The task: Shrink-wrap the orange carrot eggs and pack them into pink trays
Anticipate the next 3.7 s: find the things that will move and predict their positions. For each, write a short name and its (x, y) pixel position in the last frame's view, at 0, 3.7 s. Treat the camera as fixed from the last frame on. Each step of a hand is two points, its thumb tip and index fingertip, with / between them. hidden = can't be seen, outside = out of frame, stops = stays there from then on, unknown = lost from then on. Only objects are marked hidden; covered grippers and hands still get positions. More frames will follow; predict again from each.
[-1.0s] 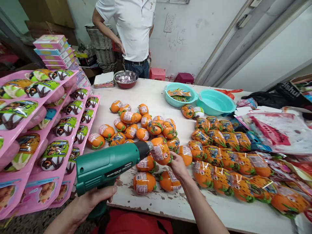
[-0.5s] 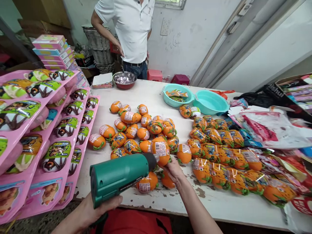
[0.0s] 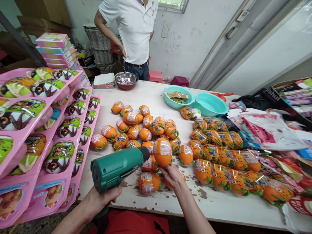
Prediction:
right hand: (161, 162)/(162, 160) (210, 165)/(208, 160)

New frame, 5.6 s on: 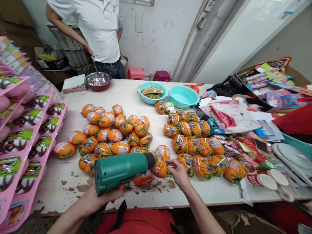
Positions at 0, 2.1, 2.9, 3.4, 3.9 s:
green heat gun: (122, 171) hidden (129, 166) (146, 159) (161, 153)
orange carrot egg: (185, 164) (183, 174) (160, 152) hidden hidden
orange carrot egg: (180, 144) (180, 144) (180, 144) (180, 145) (182, 150)
right hand: (166, 169)/(167, 165) (199, 174)/(195, 167) (166, 157)/(167, 155) (186, 155)/(189, 149) (196, 157)/(193, 151)

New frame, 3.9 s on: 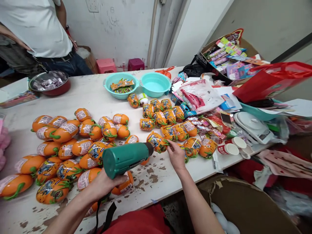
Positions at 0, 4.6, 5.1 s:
green heat gun: (125, 159) (54, 150) (75, 147)
orange carrot egg: (147, 124) (111, 108) (110, 109)
left hand: (126, 176)/(120, 175) (73, 153)/(73, 155) unknown
right hand: (168, 146)/(166, 140) (117, 108)/(118, 107) (139, 104)/(140, 101)

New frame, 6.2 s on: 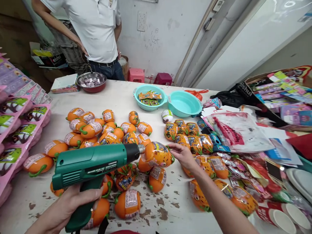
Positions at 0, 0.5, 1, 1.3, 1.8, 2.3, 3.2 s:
green heat gun: (93, 166) (111, 175) (109, 145) (110, 147) (113, 155) (117, 163) (111, 174)
orange carrot egg: (158, 154) (154, 154) (144, 139) (145, 129) hidden hidden hidden
orange carrot egg: (171, 131) (171, 131) (171, 131) (171, 130) (172, 137) (166, 154) (162, 164)
left hand: (103, 187)/(104, 183) (114, 191)/(111, 190) (122, 161)/(115, 168) (123, 160)/(117, 164) unknown
right hand: (167, 150)/(166, 147) (159, 159)/(160, 154) (152, 141)/(154, 140) (168, 137)/(171, 133) (179, 143)/(180, 140) (176, 160)/(175, 157) (175, 167)/(174, 161)

